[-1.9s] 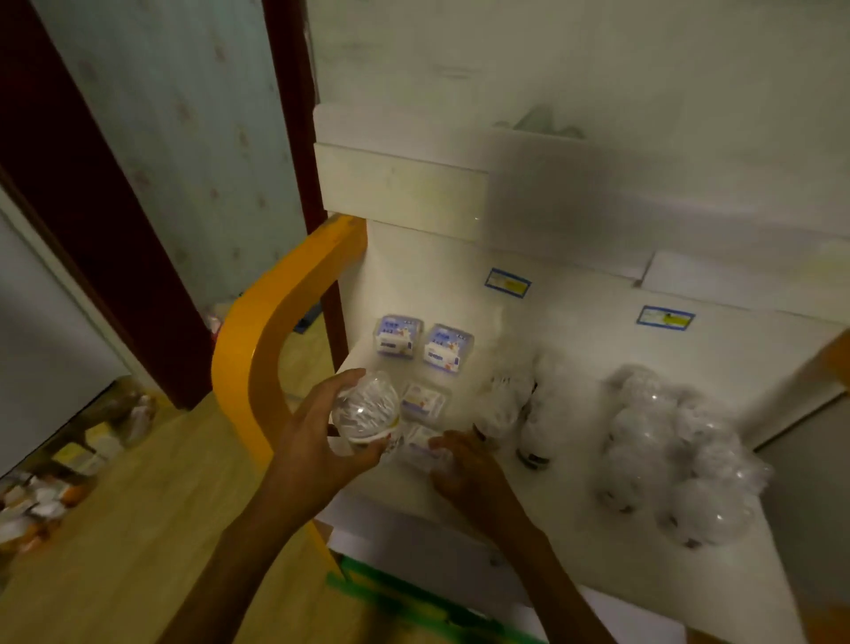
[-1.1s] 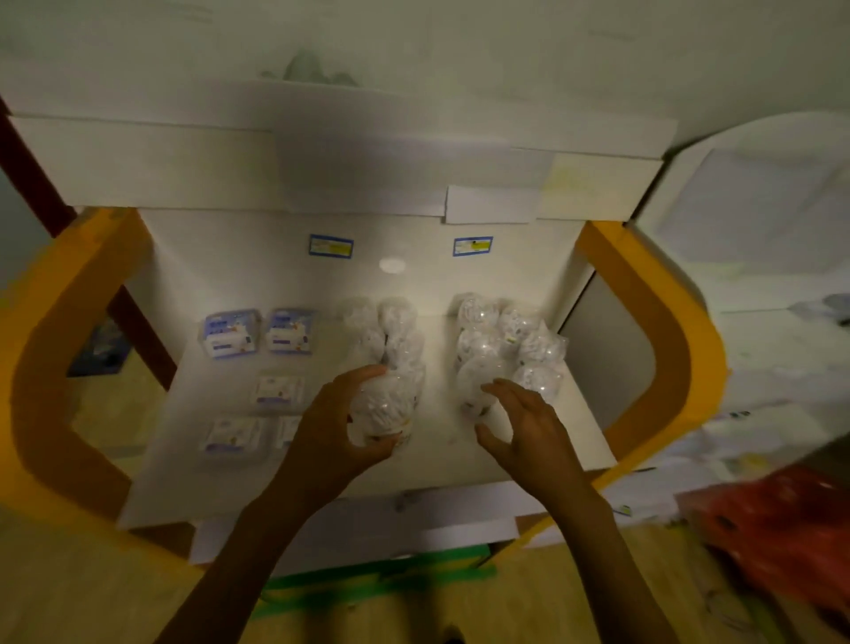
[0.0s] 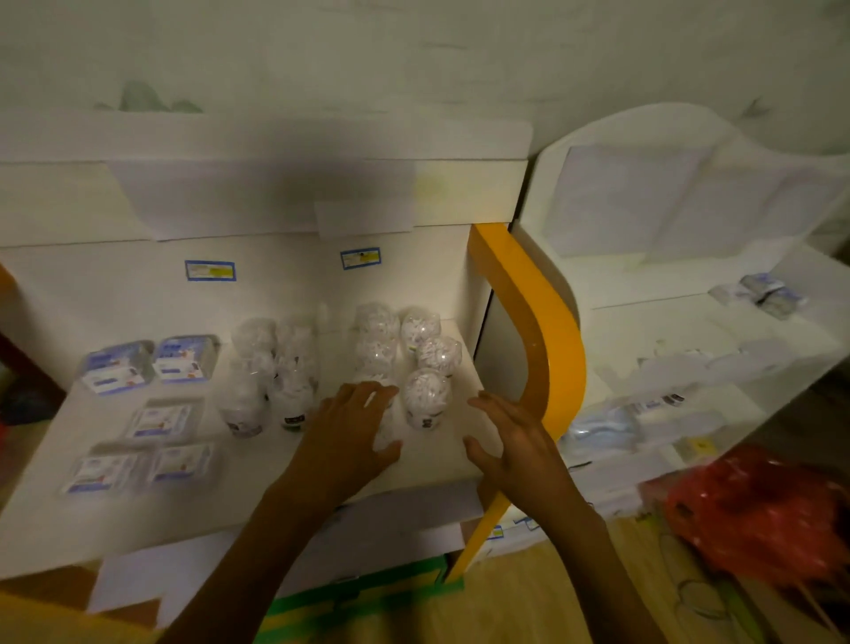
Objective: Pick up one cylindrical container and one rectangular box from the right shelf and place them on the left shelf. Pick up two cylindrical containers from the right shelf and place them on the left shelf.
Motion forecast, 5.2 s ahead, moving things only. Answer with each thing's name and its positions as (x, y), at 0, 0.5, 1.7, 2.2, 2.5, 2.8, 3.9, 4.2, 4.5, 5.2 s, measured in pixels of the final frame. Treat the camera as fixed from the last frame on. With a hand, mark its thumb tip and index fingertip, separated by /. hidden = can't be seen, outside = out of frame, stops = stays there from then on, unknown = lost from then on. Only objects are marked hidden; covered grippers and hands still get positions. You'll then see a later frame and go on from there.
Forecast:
small clear cylindrical container: hidden hidden hidden (574, 328) (590, 333) (603, 322) (664, 450) (605, 602) (494, 640) (304, 445)
wide clear cylindrical container: hidden hidden (586, 310) (585, 315) (591, 316) (622, 306) (681, 392) (612, 497) (501, 484) (420, 426)
left hand: (402, 443)/(395, 389) (584, 516)/(588, 462) (610, 349)/(590, 310) (574, 369)/(555, 330) (584, 349)/(555, 322) (606, 336)/(562, 317) (646, 460)/(621, 428) (590, 589)/(544, 566) (490, 623)/(428, 597) (332, 469)/(286, 416)
right hand: (464, 440)/(470, 400) (619, 506)/(635, 463) (642, 342)/(633, 315) (575, 333)/(561, 303) (585, 335)/(570, 307) (617, 323)/(598, 293) (689, 396)/(642, 355) (627, 506)/(579, 451) (515, 496)/(480, 439) (423, 451)/(417, 407)

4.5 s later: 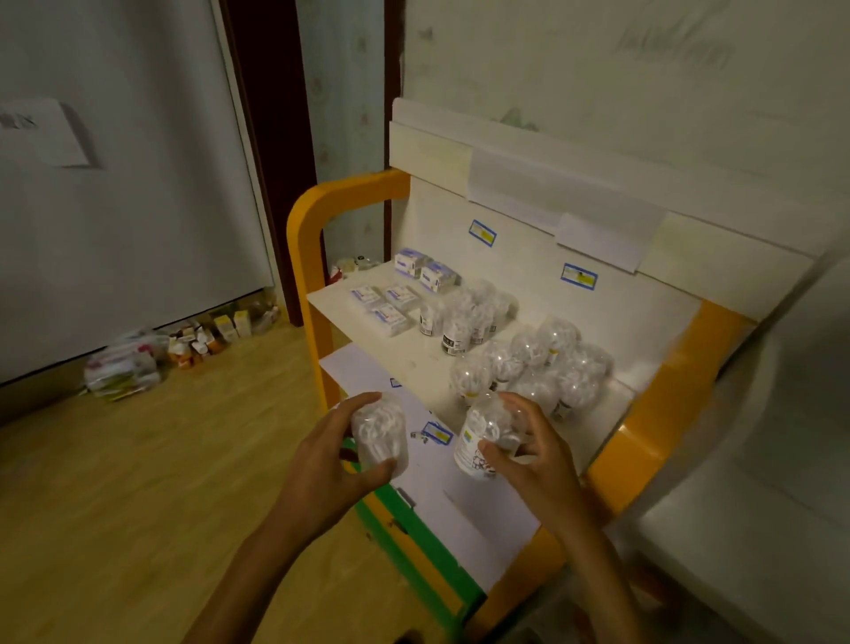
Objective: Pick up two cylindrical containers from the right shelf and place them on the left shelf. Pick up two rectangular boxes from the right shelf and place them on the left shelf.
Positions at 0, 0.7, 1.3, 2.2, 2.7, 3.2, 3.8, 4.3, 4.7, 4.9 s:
small clear cylindrical container: (380, 437) (421, 335) (421, 321) (430, 333) (424, 328) stops
wide clear cylindrical container: (486, 436) (502, 403) (501, 366) (494, 398) (505, 405) stops
left hand: (395, 461)/(380, 393) (424, 351)/(429, 305) (417, 328)/(426, 292) (407, 338)/(430, 310) (466, 371)/(501, 352) (626, 615)/(686, 591) outside outside outside outside
right hand: (483, 445)/(499, 393) (485, 410)/(504, 376) (476, 348)/(497, 332) (456, 351)/(480, 348) (500, 411)/(531, 407) outside outside outside outside outside

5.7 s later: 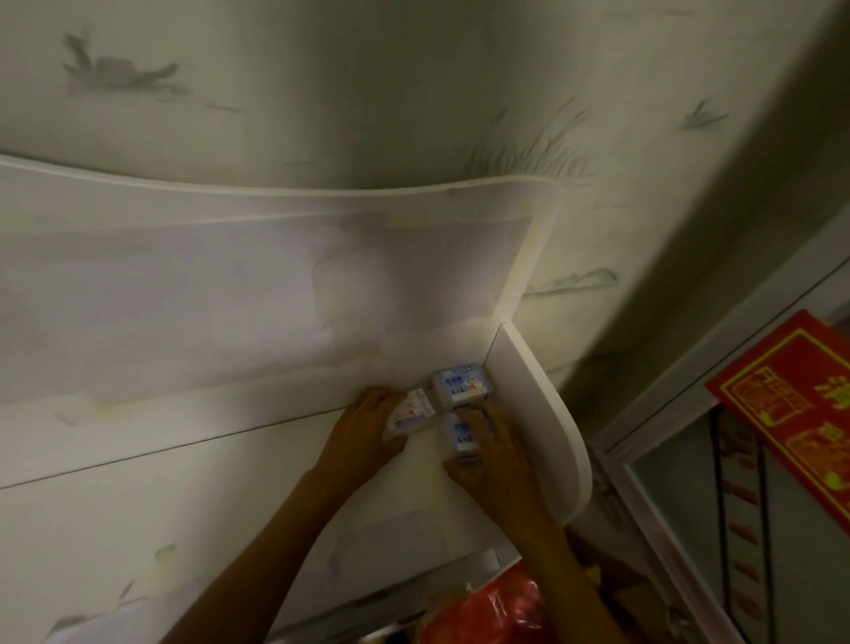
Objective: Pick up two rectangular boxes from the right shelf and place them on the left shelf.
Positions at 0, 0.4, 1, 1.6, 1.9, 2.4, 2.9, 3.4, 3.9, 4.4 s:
flat clear box with white label: (410, 412) (361, 411) outside hidden hidden hidden hidden hidden hidden hidden
blue and white box: (466, 434) (459, 423) (159, 523) hidden hidden hidden hidden hidden outside outside
left hand: (402, 440)/(399, 393) (363, 443)/(350, 389) outside unknown
right hand: (444, 464)/(457, 411) (430, 456)/(446, 398) (73, 619)/(91, 516) unknown

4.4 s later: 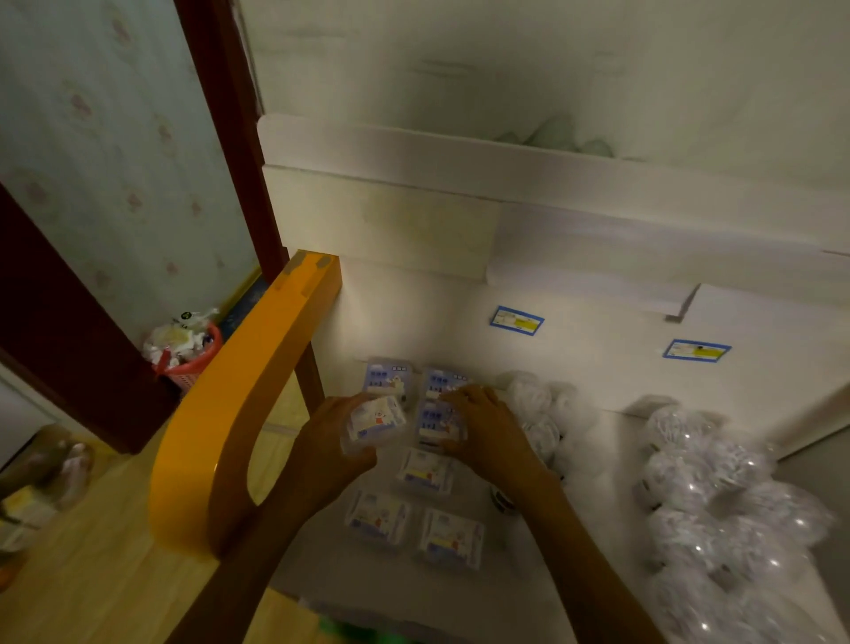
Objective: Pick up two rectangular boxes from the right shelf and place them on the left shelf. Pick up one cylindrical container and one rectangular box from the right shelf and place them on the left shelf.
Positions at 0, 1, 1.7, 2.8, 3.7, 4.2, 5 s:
flat clear box with white label: (375, 420) hidden (365, 452) stops
left hand: (376, 448)/(369, 398) (408, 521)/(420, 455) outside outside outside outside outside
right hand: (433, 438)/(439, 392) (503, 550)/(518, 500) outside outside outside outside outside

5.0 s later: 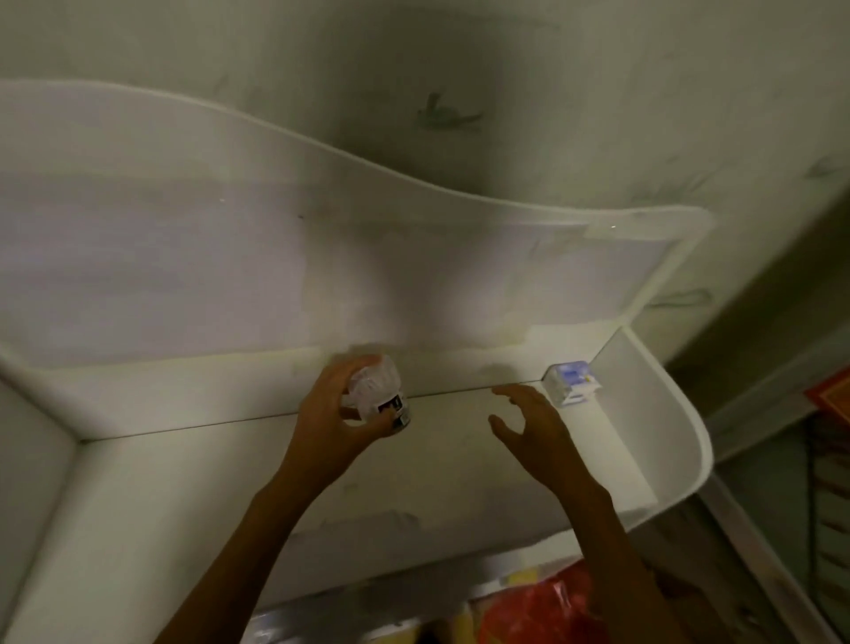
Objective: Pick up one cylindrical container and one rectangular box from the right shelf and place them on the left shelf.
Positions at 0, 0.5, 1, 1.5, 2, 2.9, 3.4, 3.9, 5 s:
small clear cylinder with black label: (377, 394) (463, 381) (467, 391) (380, 444) outside hidden hidden hidden outside
blue and white box: (571, 382) (569, 381) (560, 386) (493, 402) outside hidden hidden outside outside
left hand: (401, 411)/(379, 358) (488, 395)/(472, 349) (495, 405)/(484, 357) (424, 459)/(381, 405) outside unknown
right hand: (489, 420)/(494, 391) (572, 407)/(566, 370) (546, 405)/(559, 372) (492, 411)/(493, 375) outside unknown

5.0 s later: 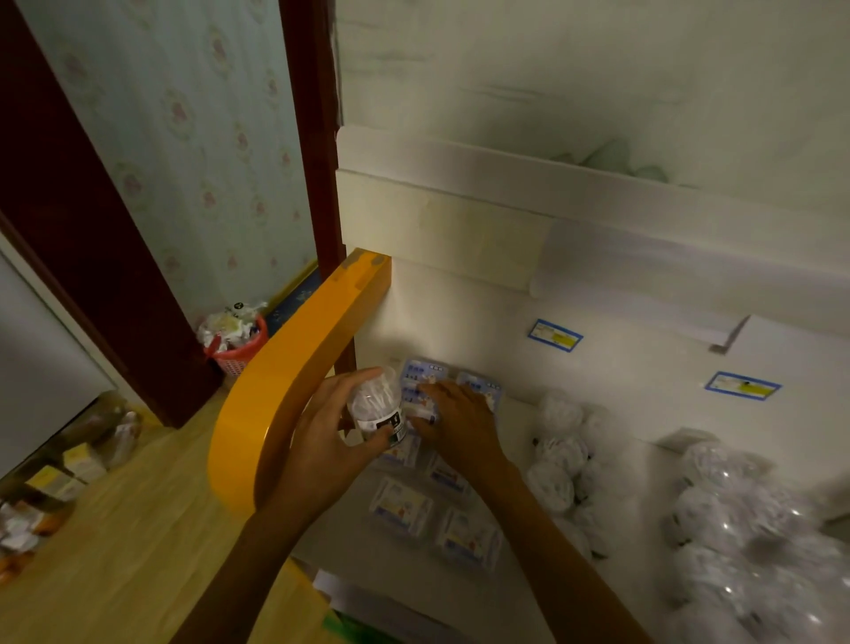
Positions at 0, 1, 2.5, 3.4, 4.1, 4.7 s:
small clear cylindrical container: (557, 555) (557, 555) (595, 588) (592, 577) (598, 565) (602, 572)
small clear cylinder with black label: (376, 406) (492, 557) (550, 558) (545, 550) stops
left hand: (396, 423)/(378, 368) (511, 605)/(513, 522) (561, 590)/(563, 532) (554, 584)/(560, 530) (569, 529)/(564, 484) (578, 468)/(575, 440)
right hand: (416, 419)/(421, 387) (617, 607)/(635, 550) (599, 622)/(600, 556) (599, 617)/(603, 558) (600, 541)/(610, 501) (612, 485)/(614, 446)

